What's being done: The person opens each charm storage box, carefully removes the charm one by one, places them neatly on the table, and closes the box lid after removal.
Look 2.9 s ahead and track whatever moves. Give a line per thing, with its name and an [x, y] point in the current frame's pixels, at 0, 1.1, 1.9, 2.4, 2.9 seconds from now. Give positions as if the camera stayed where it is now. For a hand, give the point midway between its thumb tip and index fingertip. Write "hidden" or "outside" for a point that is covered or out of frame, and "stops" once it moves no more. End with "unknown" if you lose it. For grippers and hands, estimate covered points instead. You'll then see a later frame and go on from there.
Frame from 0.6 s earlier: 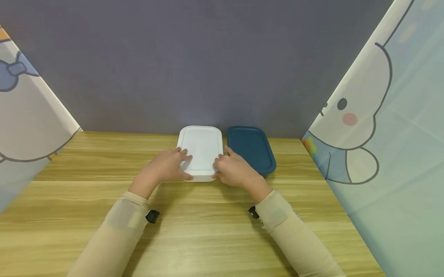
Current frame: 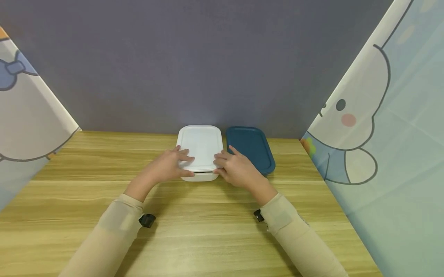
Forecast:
white plastic lid: [200, 148] [199, 144] [195, 140] [188, 139] [192, 130]
left hand: [191, 169] [185, 151] [178, 148] [170, 150] [175, 148]
right hand: [213, 171] [214, 160] [211, 156] [207, 152] [215, 140]

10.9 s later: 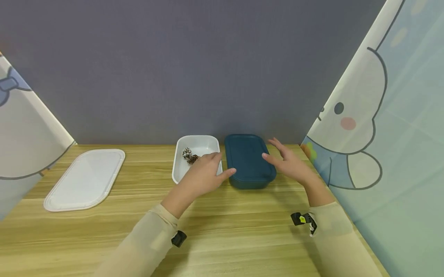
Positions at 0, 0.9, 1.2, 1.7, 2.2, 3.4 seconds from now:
dark blue plastic lid: [250, 158] [250, 158] [250, 159] [250, 158] [250, 153] [228, 142]

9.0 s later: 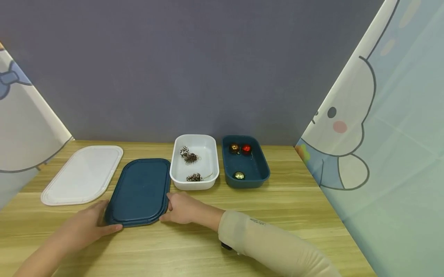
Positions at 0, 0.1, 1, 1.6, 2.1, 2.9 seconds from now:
dark blue plastic lid: [140, 191] [140, 190] [142, 178] stops
left hand: [107, 217] [107, 218] [110, 201] [111, 199] [111, 200] [154, 186]
right hand: [159, 211] [158, 209] [154, 196] [151, 199] [150, 203] [185, 192]

